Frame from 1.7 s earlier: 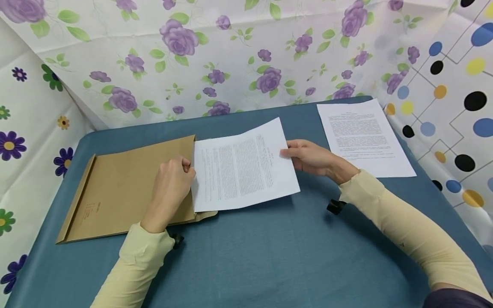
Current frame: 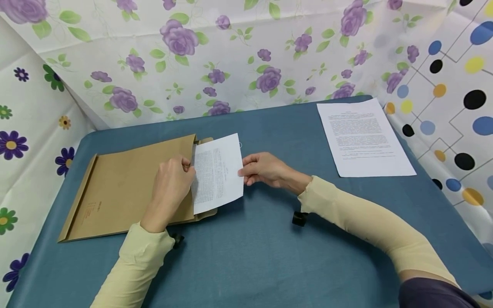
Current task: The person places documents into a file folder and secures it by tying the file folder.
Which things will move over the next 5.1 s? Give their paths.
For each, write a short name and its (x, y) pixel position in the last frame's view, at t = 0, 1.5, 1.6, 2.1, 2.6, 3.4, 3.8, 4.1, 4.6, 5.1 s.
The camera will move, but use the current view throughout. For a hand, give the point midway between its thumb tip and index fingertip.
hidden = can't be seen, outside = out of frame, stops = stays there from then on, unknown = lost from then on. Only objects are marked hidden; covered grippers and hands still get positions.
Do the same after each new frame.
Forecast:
right hand: (235, 170) (203, 176) (202, 178) (196, 180) (194, 182) (200, 185) (216, 179) (225, 175) (256, 160) (290, 150)

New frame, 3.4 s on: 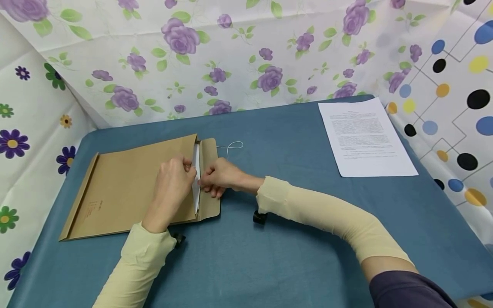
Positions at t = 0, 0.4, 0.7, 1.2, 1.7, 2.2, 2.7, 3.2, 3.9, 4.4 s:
right hand: (201, 184) (217, 178) (226, 174) (257, 160) (292, 150) unknown

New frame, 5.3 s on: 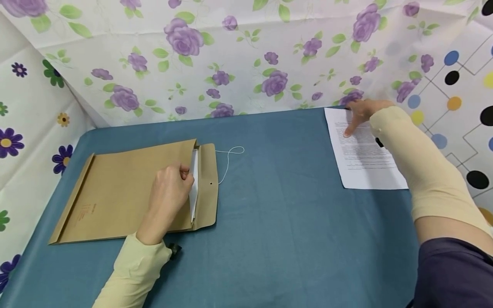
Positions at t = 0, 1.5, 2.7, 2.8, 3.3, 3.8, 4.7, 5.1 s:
printed white paper sheet: (369, 147) (321, 157) (305, 135) (306, 135) (290, 138) (268, 143) (251, 175) (247, 181)
right hand: (340, 119) (339, 125) (338, 117) (339, 117) (328, 131) (307, 145) (289, 175) (286, 181)

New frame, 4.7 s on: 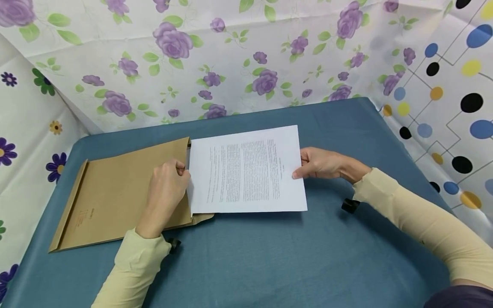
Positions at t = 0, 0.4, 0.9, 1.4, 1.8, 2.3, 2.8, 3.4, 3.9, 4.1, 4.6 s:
printed white paper sheet: (244, 172) (241, 179) (233, 180) (211, 180) (199, 183) (196, 185) stops
right hand: (282, 170) (280, 177) (272, 175) (255, 178) (240, 179) (223, 183) (212, 188) (204, 187) (198, 186) (196, 186) (194, 188)

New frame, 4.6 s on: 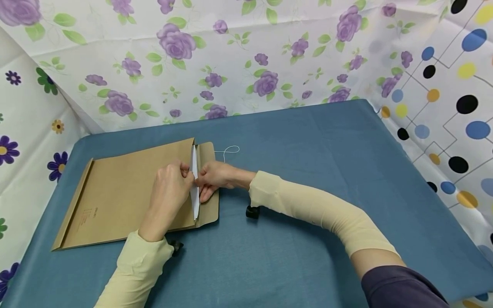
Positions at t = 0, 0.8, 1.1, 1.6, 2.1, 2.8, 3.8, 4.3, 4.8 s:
brown string-tie file envelope: (134, 191) (134, 191) (134, 191) (134, 190) (145, 191) (167, 189) (182, 187) stops
left hand: (186, 173) (186, 171) (185, 171) (186, 169) (202, 174) (205, 177) (222, 172) (234, 169) (235, 156)
right hand: (195, 187) (213, 154) (213, 153) (214, 178) (219, 182) (235, 176) (240, 173) (239, 173) (238, 179)

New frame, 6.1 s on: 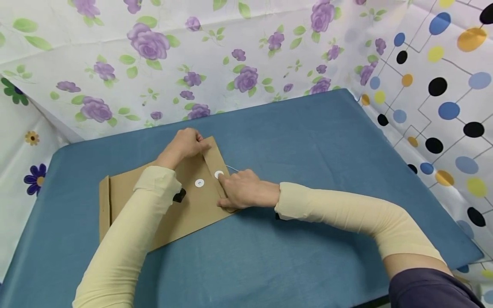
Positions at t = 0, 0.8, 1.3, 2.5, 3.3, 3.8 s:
brown string-tie file envelope: (168, 198) (202, 204) (224, 192) (240, 179) stops
left hand: (204, 145) (197, 140) (193, 137) (191, 137) (191, 144) (195, 140)
right hand: (215, 188) (241, 162) (239, 149) (240, 137) stops

